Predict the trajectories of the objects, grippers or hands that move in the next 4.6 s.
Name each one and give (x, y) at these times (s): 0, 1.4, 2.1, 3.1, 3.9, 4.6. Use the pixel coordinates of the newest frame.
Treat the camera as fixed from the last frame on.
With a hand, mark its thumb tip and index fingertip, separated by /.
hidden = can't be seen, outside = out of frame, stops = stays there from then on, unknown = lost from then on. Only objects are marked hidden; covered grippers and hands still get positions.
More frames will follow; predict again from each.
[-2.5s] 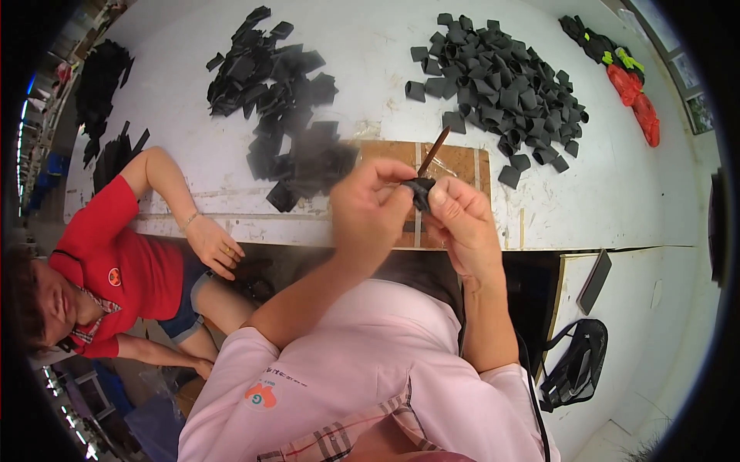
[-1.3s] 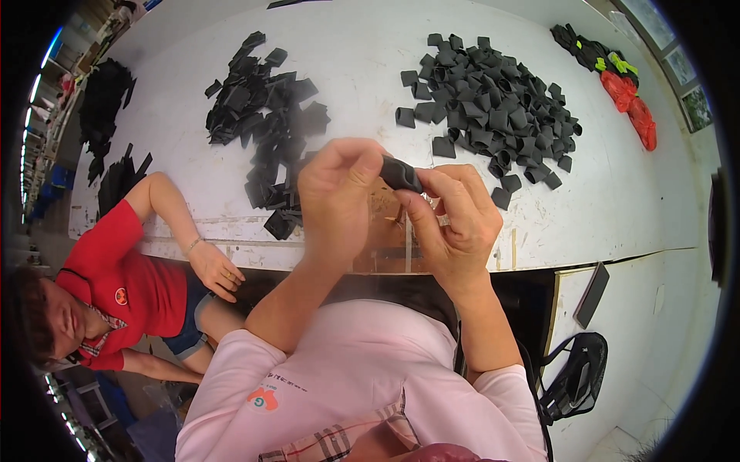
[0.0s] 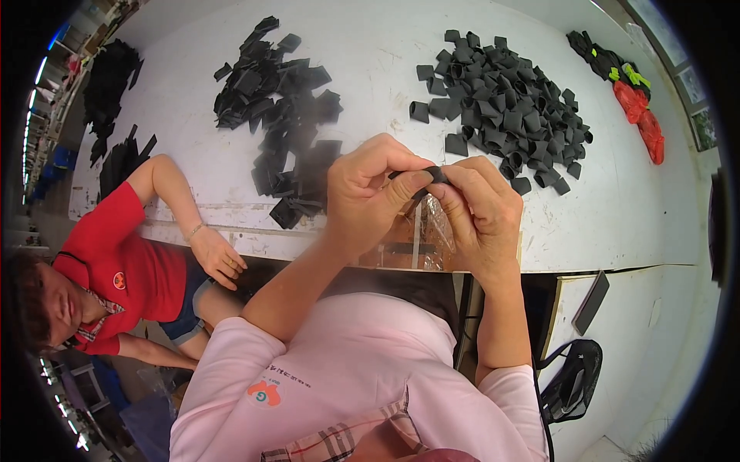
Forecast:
small black fabric sleeve: (430, 176) (306, 202) (284, 245) hidden hidden hidden
small black fabric sleeve: hidden hidden hidden hidden (388, 252) (384, 236)
left hand: (425, 175)/(428, 169) (299, 217)/(299, 210) (277, 251)/(271, 235) (257, 174)/(250, 176) (369, 244)/(373, 241) (373, 245)/(370, 241)
right hand: (435, 188)/(438, 175) (319, 229)/(316, 214) (287, 237)/(285, 233) (473, 217)/(474, 210) (399, 226)/(394, 228) (389, 238)/(400, 228)

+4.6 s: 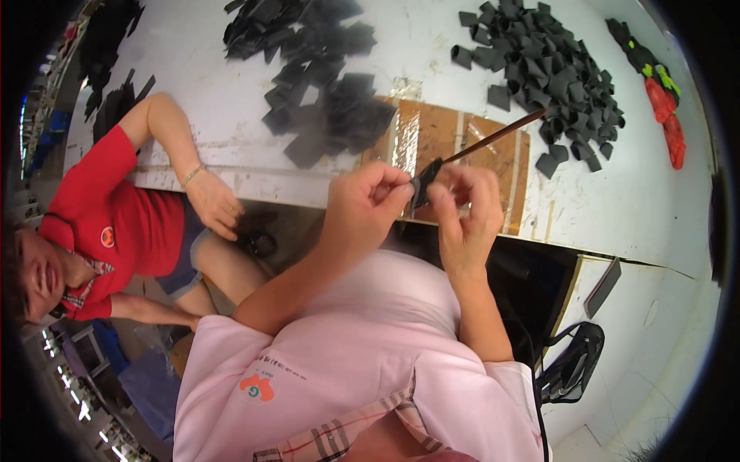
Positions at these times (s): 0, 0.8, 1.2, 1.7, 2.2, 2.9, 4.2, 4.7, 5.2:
small black fabric sleeve: (425, 184) (472, 181) (498, 132) (513, 134) (502, 115) (532, 129) (499, 117) (519, 118) (505, 119)
left hand: (411, 193)/(408, 188) (453, 162)/(462, 155) (469, 101)/(484, 99) (505, 116)/(516, 76) (473, 84)/(480, 81) (513, 118)/(528, 108) (485, 106)/(501, 99) (512, 115)/(524, 105) (503, 117)/(511, 109)
right hand: (430, 186)/(444, 176) (494, 170)/(481, 186) (525, 110)/(503, 129) (519, 123)/(518, 126) (494, 140)/(525, 116) (520, 143)/(528, 120) (510, 128)/(515, 116) (521, 125)/(518, 119) (514, 132)/(515, 129)

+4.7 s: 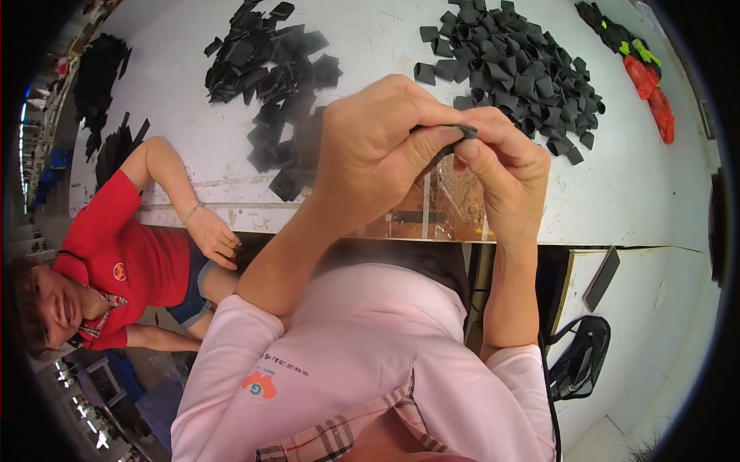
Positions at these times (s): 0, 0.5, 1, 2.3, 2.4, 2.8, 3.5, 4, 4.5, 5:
small black fabric sleeve: (453, 135) (443, 138) (470, 137) hidden hidden hidden hidden hidden hidden hidden
small black fabric sleeve: hidden hidden hidden (375, 141) (373, 137) (365, 129) (367, 156) (379, 162) (391, 168) (428, 203)
left hand: (444, 134)/(455, 122) (439, 137)/(447, 127) (453, 136)/(455, 129) (334, 150)/(341, 137) (345, 151)/(348, 141) (346, 145)/(348, 145) (355, 161)/(350, 161) (351, 163)/(347, 153) (369, 170)/(366, 164) (416, 207)/(424, 189)
right hand: (457, 141)/(456, 135) (455, 149)/(456, 145) (459, 143)/(462, 140) (373, 140)/(364, 146) (377, 136)/(367, 142) (368, 132)/(360, 135) (372, 165)/(375, 152) (374, 173)/(367, 159) (409, 157)/(396, 161) (432, 181)/(425, 184)

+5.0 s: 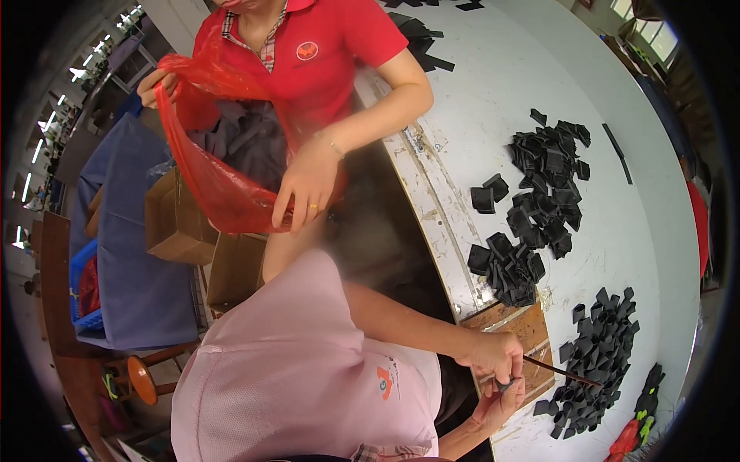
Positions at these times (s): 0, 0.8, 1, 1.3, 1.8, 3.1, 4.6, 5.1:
small black fabric sleeve: (505, 385) (573, 401) (557, 394) (557, 390) (559, 399) (562, 388) (635, 415) hidden
left hand: (503, 382)/(515, 379) (581, 380)/(589, 379) (570, 375)/(571, 375) (564, 374)/(565, 372) (569, 394)/(579, 389) (562, 383)/(566, 383) (515, 216)/(513, 198) (515, 265)/(524, 267)
right hand: (520, 378)/(512, 372) (585, 406)/(569, 408) (575, 397)/(561, 394) (575, 390)/(558, 389) (546, 394)/(571, 392) (553, 389)/(559, 389) (612, 418)/(609, 406) (504, 366)/(494, 361)

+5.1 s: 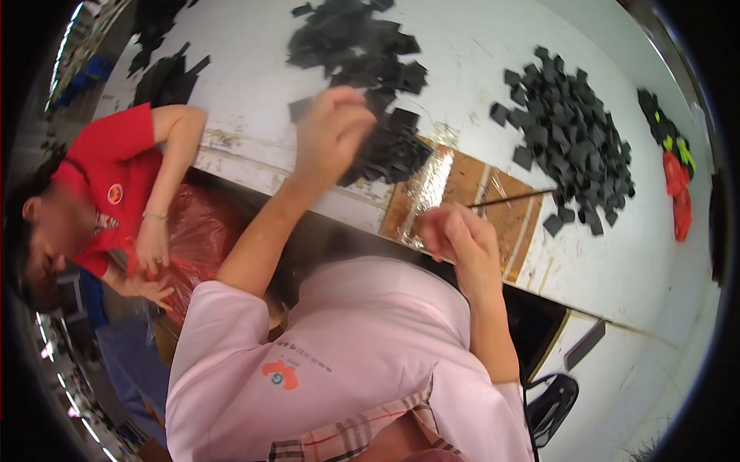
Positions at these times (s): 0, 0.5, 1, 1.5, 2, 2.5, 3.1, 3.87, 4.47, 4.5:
small black fabric sleeve: hidden (490, 229) (482, 241) (501, 239) (503, 233) (501, 256) (499, 246) (501, 244) (520, 189) (518, 194)
left hand: (362, 126)/(367, 119) (450, 212)/(460, 211) (466, 227)/(467, 229) (444, 209)/(443, 211) (473, 234)/(475, 230) (489, 248)/(489, 246) (489, 243)/(487, 242) (490, 233)/(495, 218) (496, 170)/(509, 169) (495, 172)/(504, 169)
right hand: (444, 220)/(433, 224) (501, 223)/(489, 216) (483, 228)/(479, 224) (521, 225)/(519, 228) (507, 229)/(509, 230) (505, 239)/(505, 223) (502, 243)/(506, 244) (498, 234)/(501, 232) (549, 173)/(532, 190) (543, 180)/(526, 196)

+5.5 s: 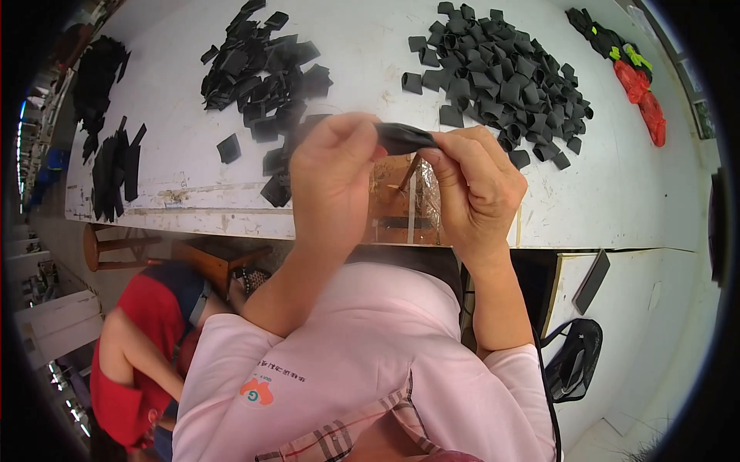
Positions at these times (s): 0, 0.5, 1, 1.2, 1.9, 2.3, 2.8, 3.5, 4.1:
small black fabric sleeve: (404, 139) (435, 148) hidden hidden hidden hidden hidden hidden hidden
small black fabric sleeve: (229, 149) (229, 149) (233, 149) (246, 151) (392, 195) (400, 195) (405, 187) (418, 146) (424, 146)
left hand: (362, 131)/(377, 122) (417, 146)/(421, 137) (228, 149)/(216, 149) (233, 150)/(232, 150) (380, 189)/(380, 185) (390, 198)/(388, 199) (395, 189)/(393, 184) (381, 128)/(411, 114) (405, 147)/(402, 117)
right hand: (424, 154)/(435, 144) (436, 157)/(437, 148) (508, 137)/(487, 144) (390, 210)/(389, 212) (399, 206)/(406, 205) (398, 218)/(415, 194) (415, 204)/(418, 197) (440, 113)/(430, 139) (430, 128)/(433, 142)

